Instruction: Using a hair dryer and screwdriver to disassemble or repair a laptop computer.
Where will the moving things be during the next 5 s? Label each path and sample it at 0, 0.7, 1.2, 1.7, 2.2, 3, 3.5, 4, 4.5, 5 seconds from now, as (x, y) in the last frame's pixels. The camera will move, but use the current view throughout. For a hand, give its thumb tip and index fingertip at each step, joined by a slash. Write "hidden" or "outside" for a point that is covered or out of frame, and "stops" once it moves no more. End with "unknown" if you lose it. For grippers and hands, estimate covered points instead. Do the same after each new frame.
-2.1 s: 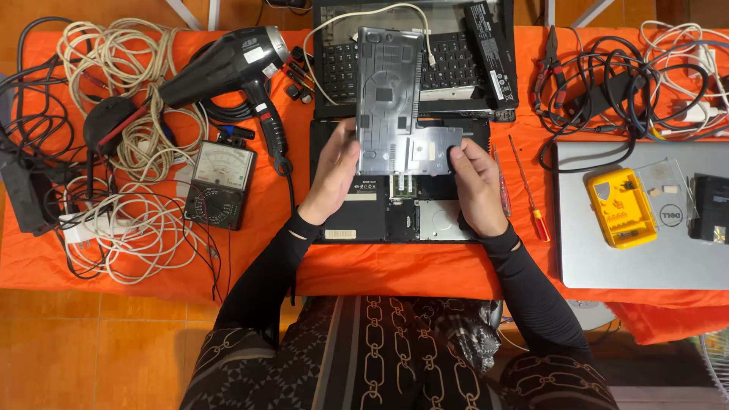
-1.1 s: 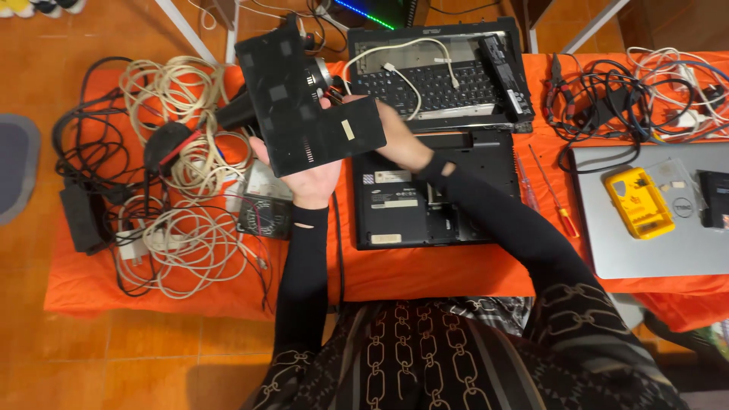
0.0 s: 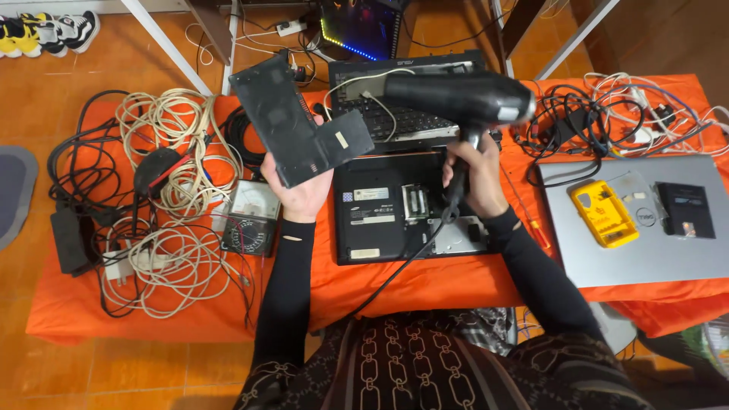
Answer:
black L-shaped laptop cover panel: (292, 123) (326, 122) (330, 117) (327, 112) (346, 116) (347, 114) (347, 115) (357, 117) (373, 122) (382, 130)
black hair dryer: (467, 99) (486, 134) (488, 130) (493, 134) (486, 136) (492, 134) (488, 136) (493, 138) (493, 141) (515, 140)
left hand: (261, 154)/(286, 115) (306, 142)/(325, 122) (311, 141)/(326, 122) (312, 141)/(321, 123) (324, 142)/(334, 114) (328, 144)/(340, 120) (329, 146)/(343, 122) (336, 147)/(347, 122) (353, 152)/(362, 127) (369, 158)/(372, 133)
right hand: (451, 147)/(457, 143) (466, 176)/(471, 170) (468, 173)/(471, 167) (474, 174)/(474, 173) (467, 179)/(470, 182) (471, 174)/(473, 176) (468, 178)/(472, 181) (471, 177)/(474, 178) (468, 182)/(470, 188) (484, 180)/(483, 175)

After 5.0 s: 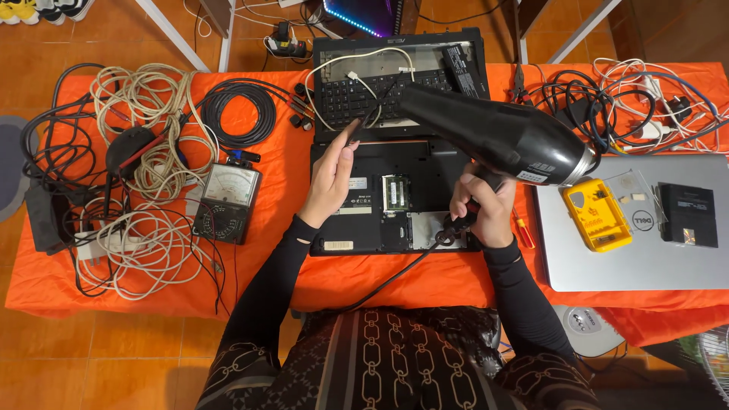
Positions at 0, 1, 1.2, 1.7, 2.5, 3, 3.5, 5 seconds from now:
black L-shaped laptop cover panel: (364, 120) (335, 112) (328, 108) (323, 113) (322, 113) (323, 112) (324, 112) (340, 114)
black hair dryer: (501, 137) (471, 137) (469, 137) (459, 141) (454, 143) (457, 141) (460, 141) (477, 134)
left hand: (349, 149)/(354, 122) (318, 135)/(327, 110) (323, 135)/(321, 111) (333, 141)/(318, 108) (329, 138)/(325, 111) (335, 141)/(329, 111) (337, 142)/(334, 113) (337, 140)/(349, 127)
right hand: (468, 178)/(468, 172) (450, 181)/(453, 189) (449, 182)/(452, 191) (440, 185)/(448, 196) (438, 186)/(446, 199) (441, 184)/(448, 197) (441, 184)/(449, 195) (456, 176)/(458, 179)

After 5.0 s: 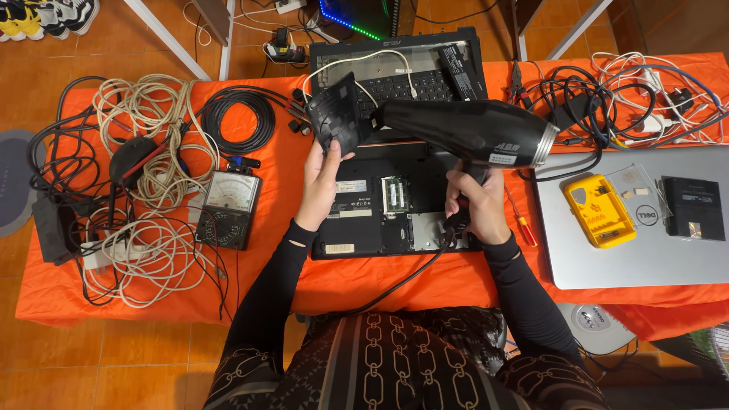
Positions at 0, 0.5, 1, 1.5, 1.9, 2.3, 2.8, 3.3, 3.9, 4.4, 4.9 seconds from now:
left hand: (335, 143)/(346, 129) (333, 142)/(345, 129) (334, 143)/(345, 130) (336, 144)/(342, 124) (336, 144)/(340, 124) (341, 146)/(346, 126) (341, 146)/(346, 127) (349, 149)/(356, 136) stops

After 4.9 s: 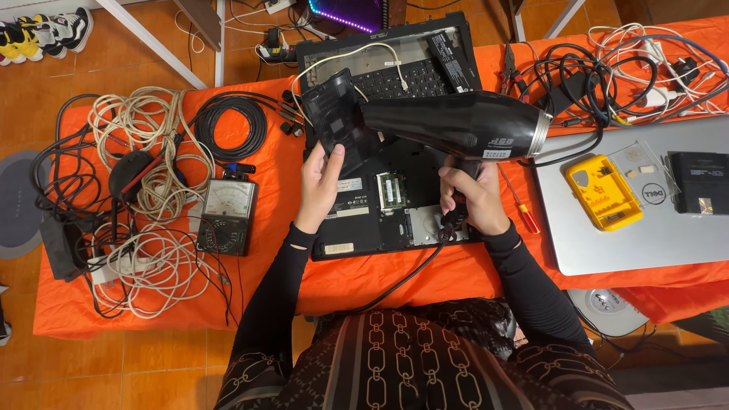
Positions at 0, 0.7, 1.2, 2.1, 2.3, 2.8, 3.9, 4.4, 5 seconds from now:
black L-shaped laptop cover panel: (341, 122) (342, 124) (342, 125) (343, 126) (344, 125) (348, 131) (306, 125) (309, 135) (315, 150)
black hair dryer: (465, 124) (467, 124) (465, 124) (466, 125) (468, 125) (469, 130) (437, 141) (445, 134) (455, 128)
left hand: (341, 148)/(346, 130) (343, 151)/(351, 139) (345, 151)/(351, 139) (345, 152)/(352, 138) (345, 152)/(350, 136) (344, 154)/(344, 137) (318, 146)/(306, 134) (326, 151)/(321, 146) (328, 160)/(297, 121)
right hand: (446, 171)/(448, 177) (446, 170)/(451, 180) (445, 172)/(449, 179) (447, 172)/(451, 180) (447, 173)/(451, 180) (448, 175)/(445, 171) (425, 187)/(430, 193) (431, 179)/(437, 189) (439, 175)/(447, 186)

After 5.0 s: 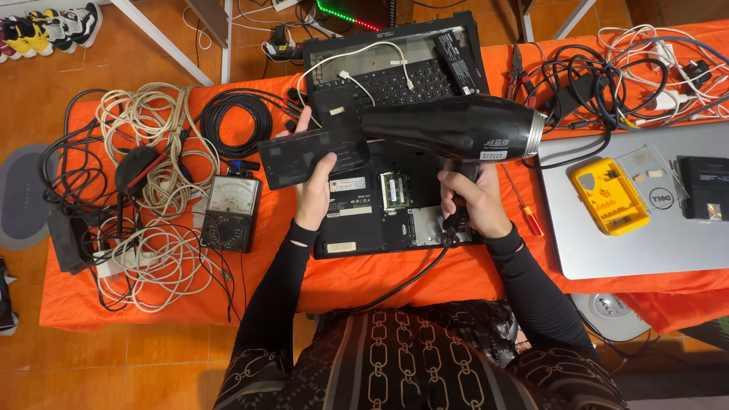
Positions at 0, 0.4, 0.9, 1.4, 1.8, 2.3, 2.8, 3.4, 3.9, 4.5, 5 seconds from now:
black L-shaped laptop cover panel: (319, 148) (323, 143) (319, 126) (304, 127) (304, 127) (303, 127) (302, 124) (312, 128) (307, 129) (301, 126) (328, 124)
left hand: (332, 158)/(301, 119) (310, 150)/(298, 121) (324, 151)/(317, 114) (279, 140)/(316, 115) (279, 143)/(312, 114) (283, 145)/(309, 113) (317, 153)/(298, 109) (336, 156)/(303, 107) (306, 161)/(313, 110) (283, 154)/(312, 115) (319, 158)/(343, 125)

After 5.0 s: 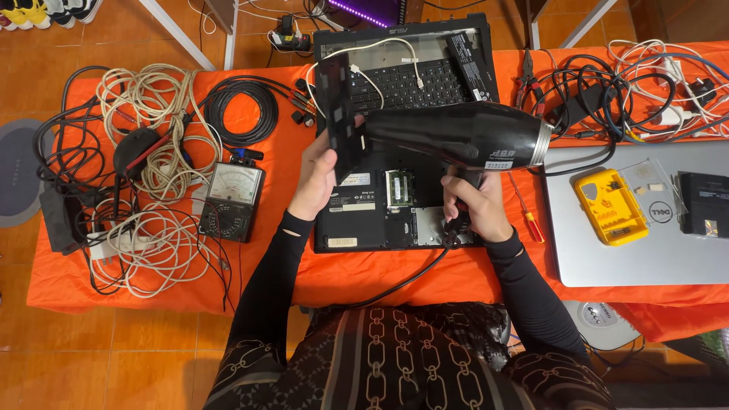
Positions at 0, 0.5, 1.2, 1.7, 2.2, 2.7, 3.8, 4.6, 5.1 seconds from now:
black L-shaped laptop cover panel: (338, 118) (350, 127) (356, 127) (340, 120) (316, 116) (325, 121) stops
black hair dryer: (467, 136) (471, 139) (489, 130) (472, 135) (454, 139) (465, 130) (474, 125) stops
left hand: (328, 152)/(353, 120) (357, 158)/(346, 113) (346, 158)/(359, 123) (318, 153)/(335, 125) (341, 147)/(309, 101) (347, 157)/(306, 97) (311, 153)/(327, 109) (313, 148)/(327, 108) (314, 146)/(328, 108)

